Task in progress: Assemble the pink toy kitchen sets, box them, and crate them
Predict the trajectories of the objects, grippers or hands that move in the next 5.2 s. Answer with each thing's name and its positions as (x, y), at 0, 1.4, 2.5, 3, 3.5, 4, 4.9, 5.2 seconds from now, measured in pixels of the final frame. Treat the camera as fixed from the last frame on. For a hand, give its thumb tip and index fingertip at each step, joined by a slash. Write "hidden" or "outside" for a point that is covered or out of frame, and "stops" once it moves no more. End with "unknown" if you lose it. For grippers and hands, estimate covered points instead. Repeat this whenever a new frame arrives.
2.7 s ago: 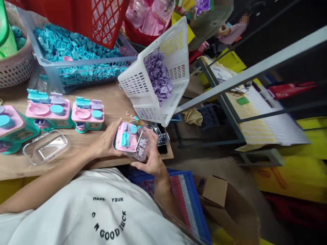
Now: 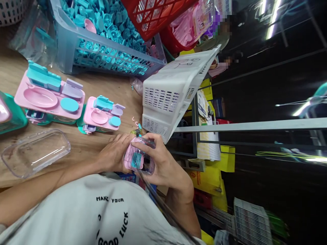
pink and teal toy kitchen set: (134, 157) (129, 121) (122, 93) stops
pink and teal toy kitchen set: (101, 116) (101, 116) (107, 114) (112, 138) (122, 143) (127, 150) stops
clear plastic cover: (144, 156) (138, 122) (133, 87) stops
clear plastic cover: (36, 153) (36, 153) (118, 149) (129, 151) (162, 162) (139, 154) stops
left hand: (132, 169)/(140, 140) (124, 155)/(141, 139) (119, 119)/(118, 89) (122, 157)/(123, 117) (117, 167)/(127, 120) (128, 167)/(128, 132) stops
right hand: (137, 169)/(131, 143) (130, 135)/(152, 119) (129, 158)/(129, 136) (124, 159)/(128, 143) (142, 178)/(166, 144) (126, 166)/(131, 139) stops

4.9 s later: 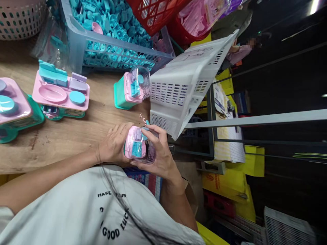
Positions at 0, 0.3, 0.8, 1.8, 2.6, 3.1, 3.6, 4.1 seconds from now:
pink and teal toy kitchen set: (135, 144) (135, 145) (135, 145) (135, 147) (135, 147) (135, 147) (135, 147) (122, 120)
clear plastic cover: (145, 146) (146, 146) (145, 148) (142, 149) (142, 148) (140, 148) (140, 148) (130, 120)
left hand: (136, 160)/(136, 127) (138, 160)/(135, 127) (137, 159)/(135, 128) (135, 160)/(135, 131) (135, 159)/(135, 133) (134, 161)/(137, 132) (133, 161)/(135, 131) (128, 141)/(126, 107)
right hand: (131, 161)/(140, 131) (132, 160)/(139, 132) (132, 159)/(139, 132) (134, 160)/(131, 136) (134, 160)/(132, 135) (133, 160)/(127, 134) (133, 162)/(128, 134) (117, 138)/(138, 111)

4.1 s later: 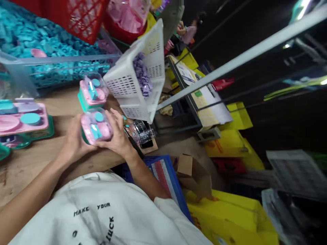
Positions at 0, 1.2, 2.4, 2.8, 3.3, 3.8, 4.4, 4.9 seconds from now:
pink and teal toy kitchen set: (96, 127) (98, 119) stops
pink and teal toy kitchen set: (25, 123) (25, 123) (69, 144) (79, 148) (88, 154) (87, 155) stops
clear plastic cover: (98, 125) (102, 115) stops
clear plastic cover: (141, 131) (105, 153) (105, 152) (111, 155) (83, 159) (83, 158) (77, 160) (81, 156)
clear plastic cover: (143, 134) (111, 156) (136, 148) (136, 148) hidden hidden hidden hidden
left hand: (104, 144)/(92, 115) (102, 145)/(96, 135) (73, 160)/(56, 132) (86, 169)/(65, 125) (104, 165)/(75, 131) (103, 165)/(81, 134) (103, 166)/(81, 134) (100, 164)/(82, 135)
right hand: (94, 145)/(102, 115) (103, 165)/(103, 160) (100, 166)/(98, 145) (112, 166)/(108, 142) (96, 168)/(66, 159) (94, 171)/(73, 155) (88, 172)/(69, 157) (92, 169)/(73, 156)

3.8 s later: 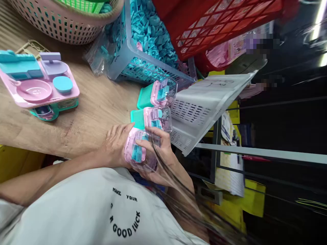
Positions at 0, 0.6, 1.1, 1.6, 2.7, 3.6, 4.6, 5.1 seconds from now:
pink and teal toy kitchen set: (135, 147) (134, 148) (135, 147) (135, 149) (135, 148) (123, 92) stops
pink and teal toy kitchen set: (42, 85) (42, 85) (42, 85) (42, 85) (42, 85) (42, 85) (95, 121) (108, 128)
clear plastic cover: (147, 152) (145, 151) (147, 150) (145, 152) (144, 150) (133, 83) stops
clear plastic cover: hidden hidden hidden hidden hidden (177, 161) (144, 148) (136, 155)
left hand: (137, 162)/(135, 124) (138, 163)/(135, 125) (135, 159)/(135, 126) (134, 159)/(134, 128) (133, 162)/(135, 130) (126, 118)/(130, 88) (96, 150)/(81, 96) unknown
right hand: (137, 164)/(136, 143) (134, 163)/(135, 143) (136, 162)/(135, 143) (135, 163)/(132, 143) (134, 163)/(127, 138) (152, 158)/(172, 147) (158, 150)/(137, 152) (136, 168)/(143, 147)

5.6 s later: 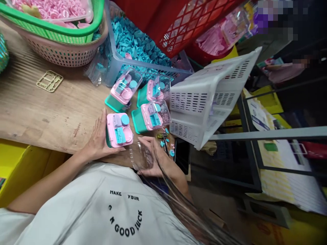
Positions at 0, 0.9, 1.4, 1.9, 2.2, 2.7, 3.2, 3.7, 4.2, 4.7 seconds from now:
clear plastic cover: (142, 155) (120, 131) (118, 131) (119, 131) (118, 131) (118, 131) (118, 130) (119, 133) (117, 131) (123, 131)
left hand: (125, 148)/(107, 109) (123, 147)/(114, 114) (125, 148)/(114, 115) (123, 147)/(115, 116) (122, 147)/(115, 117) (121, 146)/(114, 117) (121, 146)/(114, 116) (122, 147)/(115, 116) (120, 148)/(116, 118) (123, 148)/(115, 113)
right hand: (136, 173)/(138, 137) (118, 144)/(105, 113) (119, 143)/(101, 115) (120, 145)/(105, 117) (119, 145)/(102, 117) (120, 146)/(103, 117) (120, 146)/(100, 117) (122, 145)/(102, 117) (121, 146)/(98, 116) (118, 150)/(111, 111)

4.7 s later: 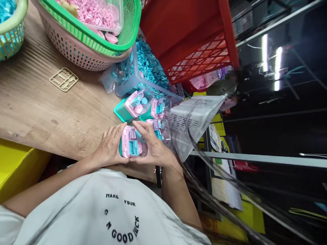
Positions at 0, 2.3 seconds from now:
pink and teal toy kitchen set: (130, 142) (153, 166)
clear plastic cover: (138, 143) (156, 163)
left hand: (132, 158)/(128, 123) (154, 155)/(150, 135)
right hand: (129, 160)/(131, 123) (142, 171)/(169, 165)

